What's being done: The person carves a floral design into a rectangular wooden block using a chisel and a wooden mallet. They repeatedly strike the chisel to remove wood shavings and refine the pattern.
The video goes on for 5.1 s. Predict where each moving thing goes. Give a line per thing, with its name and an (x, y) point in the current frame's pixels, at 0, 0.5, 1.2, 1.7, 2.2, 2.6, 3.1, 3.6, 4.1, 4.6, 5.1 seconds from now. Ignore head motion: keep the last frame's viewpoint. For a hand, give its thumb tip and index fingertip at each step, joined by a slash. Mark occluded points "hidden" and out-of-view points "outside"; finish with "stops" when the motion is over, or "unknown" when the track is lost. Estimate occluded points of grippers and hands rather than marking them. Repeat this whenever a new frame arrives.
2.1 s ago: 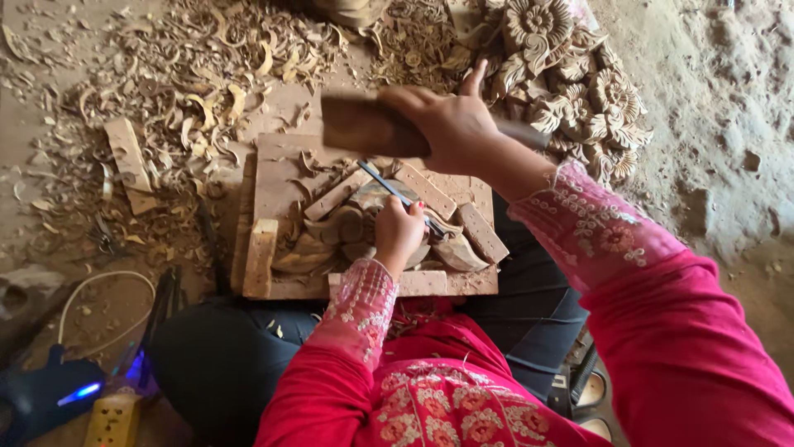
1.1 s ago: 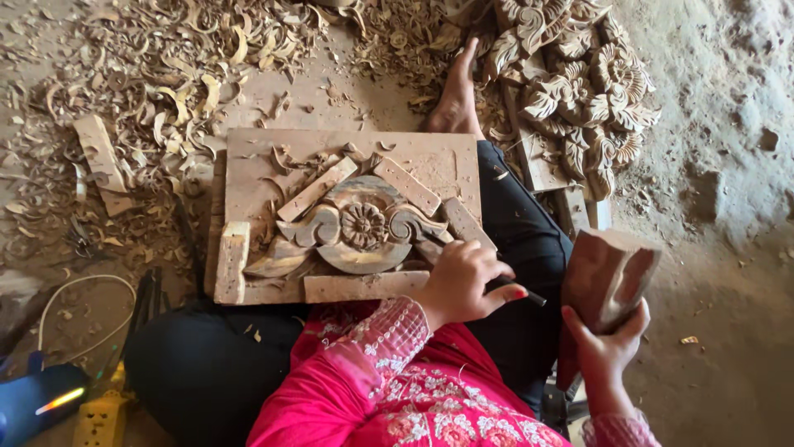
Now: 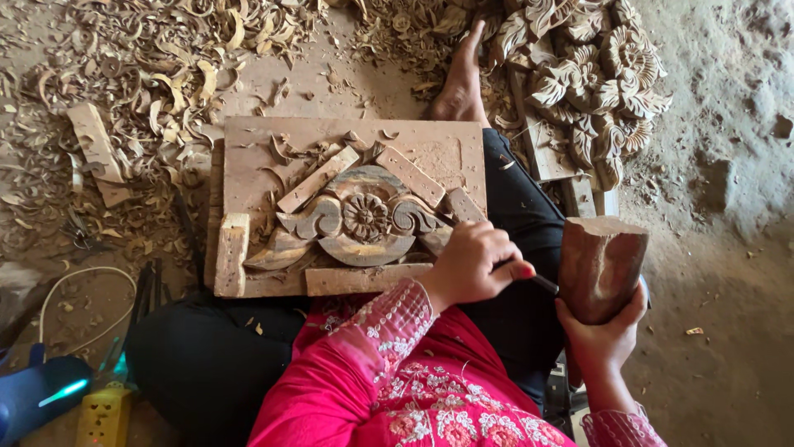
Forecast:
wooden mallet: (599, 283) (602, 283) (641, 222) (582, 125) (528, 120) (548, 186) (472, 251) (483, 251) (490, 248) (539, 289) (513, 223)
thin metal chisel: (509, 264) (489, 237) (457, 202) (457, 164) (435, 166) (433, 242) (411, 298) (403, 261) (395, 242) (394, 216) (405, 205)
left hand: (533, 276)/(510, 267) (516, 243)/(497, 243) (515, 199)/(497, 202) (486, 144)/(478, 155) (453, 141)/(455, 145) (467, 224)/(459, 228) (416, 313)/(429, 297) (420, 281)/(411, 274) (409, 248)/(403, 250) (417, 232)/(410, 230) (430, 203)/(413, 208)
right hand: (560, 302)/(641, 279) (561, 303)/(644, 279) (576, 269)/(654, 199) (570, 172)/(615, 74) (530, 150)/(539, 67) (544, 215)/(555, 134) (462, 297)/(510, 233) (471, 296)/(520, 234) (483, 296)/(529, 230) (470, 342)/(483, 280) (484, 282)/(541, 205)

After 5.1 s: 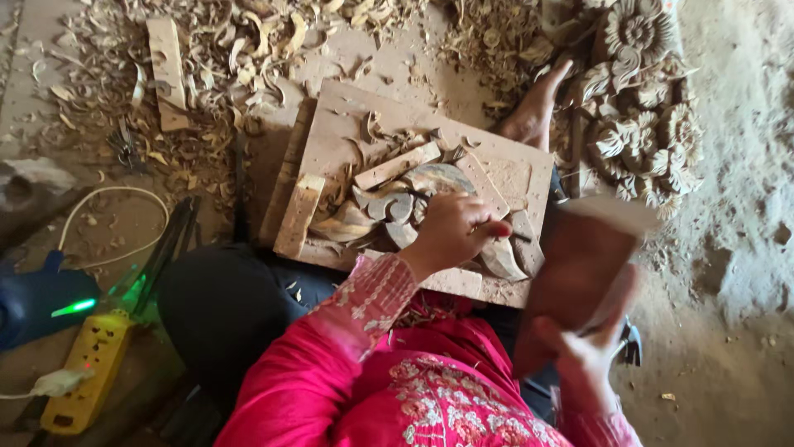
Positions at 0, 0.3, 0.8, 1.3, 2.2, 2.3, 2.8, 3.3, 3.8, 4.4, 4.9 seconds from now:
wooden mallet: (581, 276) (592, 246) (580, 186) (614, 119) (609, 85) (525, 112) (614, 78) (540, 102) (600, 107) (618, 140) (524, 207)
thin metal chisel: (478, 225) (480, 214) (469, 172) (454, 154) (442, 140) (439, 143) (439, 134) (441, 140) (442, 144) (444, 168) (444, 176)
left hand: (508, 232)/(482, 230) (515, 210)/(485, 213) (509, 158)/(488, 171) (486, 131)/(477, 143) (457, 120)/(456, 131) (455, 116)/(456, 125) (449, 119)/(452, 123) (451, 117)/(453, 124) (453, 126)/(450, 136) (470, 147)/(460, 164) (470, 160)/(453, 176)
right hand: (539, 323)/(608, 266) (552, 288)/(616, 223) (575, 226)/(620, 137) (566, 176)/(642, 132) (557, 140)/(628, 90) (530, 157)/(572, 86) (559, 120)/(640, 72) (530, 158)/(578, 89) (560, 155)/(619, 113) (559, 172)/(632, 139) (524, 240)/(563, 164)

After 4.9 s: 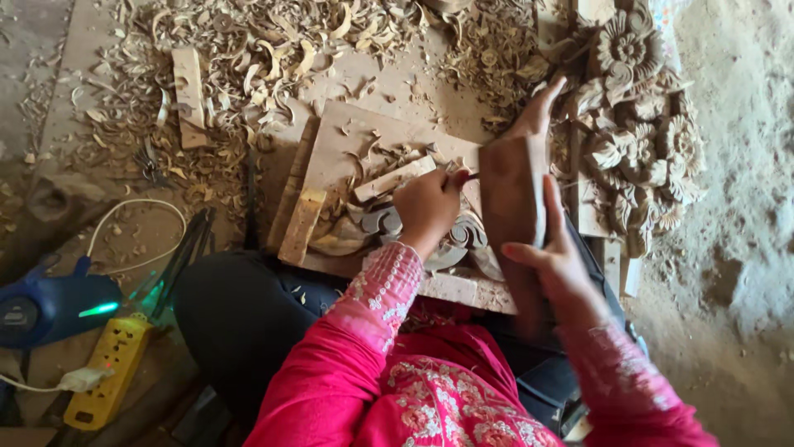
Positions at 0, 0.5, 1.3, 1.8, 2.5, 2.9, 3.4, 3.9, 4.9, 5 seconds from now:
wooden mallet: (516, 217) (562, 206) (597, 253) (464, 267) (501, 247) (503, 253) (469, 75) (503, 62) (502, 95) (542, 82)
thin metal chisel: (440, 189) (437, 196) (436, 220) (404, 228) (332, 181) (362, 157) (391, 152) (399, 147) (436, 156) (438, 152)
left hand: (466, 173)/(450, 189) (467, 184)/(453, 194) (460, 223)/(447, 226) (433, 242)/(421, 240) (360, 184)/(353, 181) (384, 166)/(374, 163) (404, 166)/(393, 161) (411, 166)/(401, 159) (434, 170)/(426, 162) (436, 171)/(427, 163)
right hand: (517, 250)/(553, 176) (556, 236)/(564, 189) (541, 293)/(572, 248) (473, 313)/(522, 254) (490, 292)/(541, 235) (486, 293)/(538, 247) (485, 127)/(516, 58) (490, 104)/(513, 22) (513, 136)/(546, 67) (522, 140)/(568, 67)

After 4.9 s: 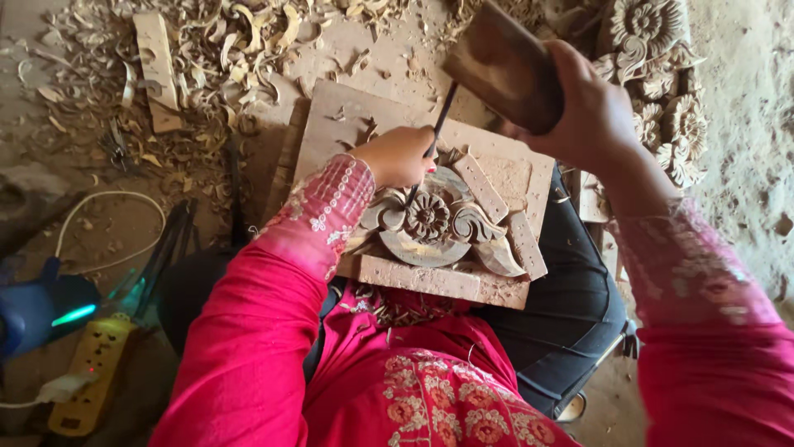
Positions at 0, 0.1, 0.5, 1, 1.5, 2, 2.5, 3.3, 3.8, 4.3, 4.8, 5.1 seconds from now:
wooden mallet: (509, 75) (555, 58) (528, 98) (559, 97) (591, 117) (606, 155) (577, 198) (566, 235) (588, 277) (577, 333) (530, 372) (542, 370)
thin metal chisel: (433, 143) (435, 138) (440, 150) (447, 152) (457, 150) (473, 169) (463, 189) (453, 207) (452, 239) (448, 265) (428, 272) (429, 278)
left hand: (431, 158)/(422, 149) (433, 160)/(423, 150) (429, 170)/(425, 166) (431, 170)/(430, 168) (431, 182)/(431, 185) (436, 194)/(438, 188) (496, 187)/(492, 183) (501, 196)/(489, 207) (501, 246)/(481, 253) (482, 263)/(459, 280) (457, 276)/(433, 293) (460, 286)/(436, 306)
right hand: (520, 122)/(561, 41) (530, 125)/(586, 40) (535, 142)/(588, 69) (538, 159)/(596, 90) (545, 168)/(604, 117) (545, 204)/(620, 160) (549, 240)/(622, 185) (568, 276)/(610, 207) (540, 324)/(607, 256) (506, 368)/(559, 319) (497, 398)/(527, 389) (501, 391)/(495, 391)

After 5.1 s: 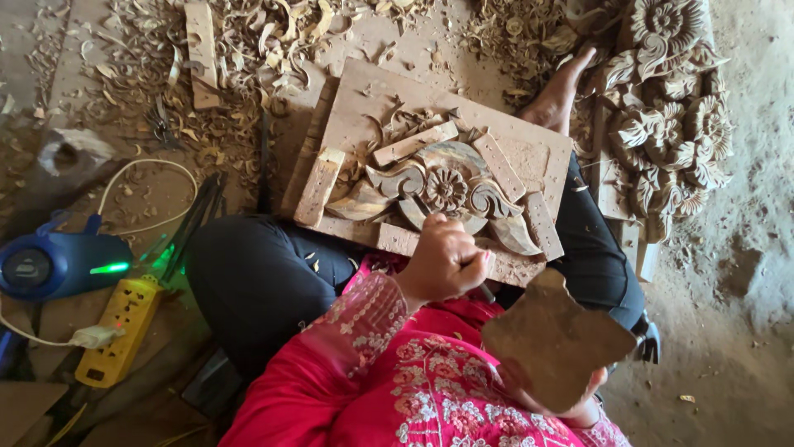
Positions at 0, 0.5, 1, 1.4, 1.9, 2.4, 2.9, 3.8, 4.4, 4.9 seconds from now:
wooden mallet: (555, 345) (558, 346) (537, 290) (552, 332) (473, 353) (443, 357) (528, 251) (535, 255) (539, 255) (652, 126)
thin metal chisel: (450, 246) (453, 245) (446, 233) (452, 236) (435, 238) (424, 242) (371, 178) (485, 189) (479, 179) (481, 144)
left hand: (479, 253)/(456, 273) (482, 248)/(459, 268) (483, 236)/(462, 256) (486, 242)/(462, 257) (466, 254)/(444, 262) (450, 260)/(420, 263) (422, 194)/(406, 180) (526, 196)/(515, 194) (508, 176)/(500, 182) (509, 132)/(500, 144)
right hand: (514, 367)/(509, 362) (514, 368)/(520, 366) (510, 345)/(578, 309) (511, 350)/(541, 304) (473, 352)/(501, 344) (469, 382)/(471, 378) (509, 302)/(567, 253) (515, 299)/(573, 256) (526, 294)/(581, 252) (581, 180)/(692, 138)

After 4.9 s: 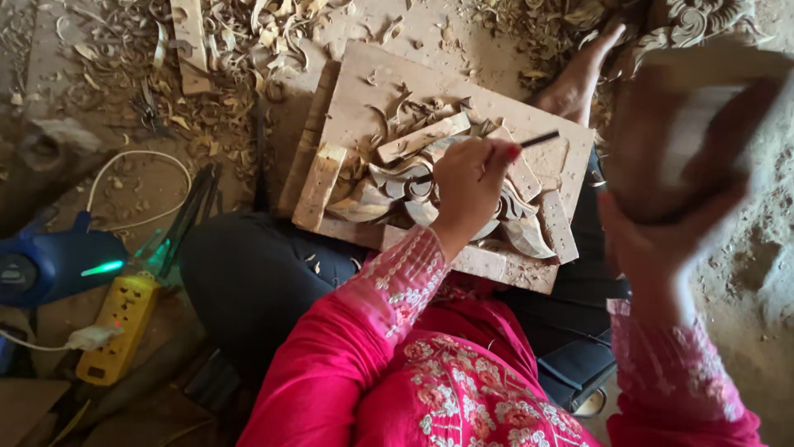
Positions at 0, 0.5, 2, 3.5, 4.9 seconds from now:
wooden mallet: (682, 143) (638, 104) (503, 44) (596, 275) (668, 118)
thin metal chisel: (486, 158) (468, 115) (422, 120) (495, 211) (479, 142)
left hand: (518, 147)/(508, 156) (490, 115)/(488, 116) (426, 140)/(419, 131) (530, 224)/(512, 228) (516, 128)/(502, 139)
right hand: (597, 199)/(728, 158) (581, 166)/(692, 107) (515, 107)/(560, 4) (560, 321)/(646, 257) (613, 188)/(682, 81)

